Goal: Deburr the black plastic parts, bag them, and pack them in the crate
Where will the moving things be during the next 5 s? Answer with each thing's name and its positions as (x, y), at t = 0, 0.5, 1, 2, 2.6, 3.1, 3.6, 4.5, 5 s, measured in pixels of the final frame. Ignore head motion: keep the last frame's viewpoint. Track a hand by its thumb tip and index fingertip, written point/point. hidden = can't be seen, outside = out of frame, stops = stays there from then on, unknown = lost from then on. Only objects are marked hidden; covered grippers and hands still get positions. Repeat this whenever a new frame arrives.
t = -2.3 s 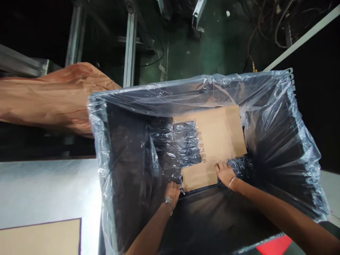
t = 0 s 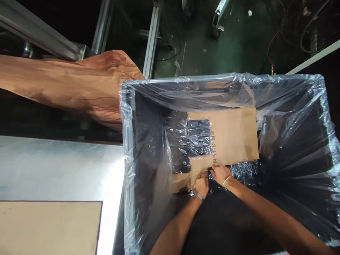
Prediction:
bagged black plastic part: (181, 167) (180, 170) (180, 175) (195, 182) hidden hidden hidden hidden hidden
bagged black plastic part: (200, 150) (200, 150) (200, 150) (195, 157) (193, 181) (191, 185) hidden hidden hidden
bagged black plastic part: (180, 155) (180, 155) (180, 155) (180, 155) (180, 155) (174, 157) (181, 181) stops
left hand: (204, 179)/(202, 174) (186, 186)/(186, 180) (183, 183)/(176, 180) (189, 173)/(186, 171) (184, 178)/(180, 175) unknown

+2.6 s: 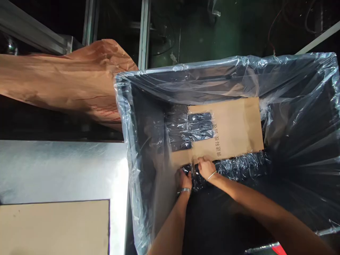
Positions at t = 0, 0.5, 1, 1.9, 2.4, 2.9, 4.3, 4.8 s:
bagged black plastic part: (181, 145) (178, 151) (187, 175) (188, 174) (188, 174) (187, 176) (186, 173) hidden
bagged black plastic part: (180, 137) (180, 137) (180, 137) (180, 137) (180, 137) (180, 137) (178, 151) (177, 164)
right hand: (199, 164)/(198, 161) (183, 155)/(184, 149) (185, 190)/(187, 186) (258, 171)/(262, 161) (252, 174)/(242, 168) (229, 177)/(220, 172) (177, 151)/(178, 151) unknown

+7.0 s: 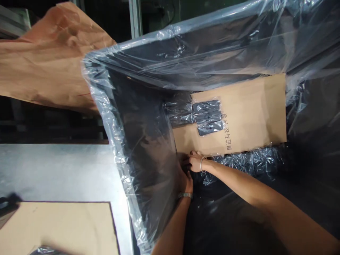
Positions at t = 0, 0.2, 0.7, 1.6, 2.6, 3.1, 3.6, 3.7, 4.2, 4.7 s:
right hand: (190, 168)/(188, 166) (191, 171)/(187, 169) (193, 169)/(188, 168) (194, 177)/(190, 176) (196, 179)/(191, 173) (191, 170)/(189, 164) (189, 167)/(185, 162) (191, 166)/(186, 162) (192, 167)/(187, 163) (191, 164)/(186, 160)

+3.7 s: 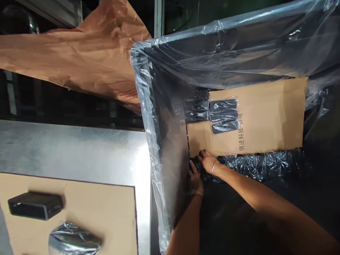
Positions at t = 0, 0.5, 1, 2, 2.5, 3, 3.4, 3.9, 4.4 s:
right hand: (201, 162)/(197, 158) (202, 164)/(198, 160) (202, 161)/(197, 156) (200, 163)/(199, 157) (221, 176)/(215, 164) (236, 175)/(231, 160) (272, 157)/(275, 148) (210, 166)/(211, 155) (211, 162)/(212, 156)

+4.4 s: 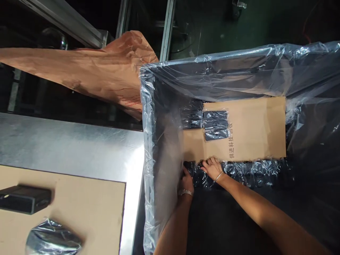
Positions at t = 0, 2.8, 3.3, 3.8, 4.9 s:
left hand: (189, 179)/(184, 168) (198, 176)/(189, 170) unknown
right hand: (202, 168)/(203, 163) (241, 159)/(241, 153) (280, 166)/(277, 159) (283, 178)/(276, 164) (196, 185)/(191, 170)

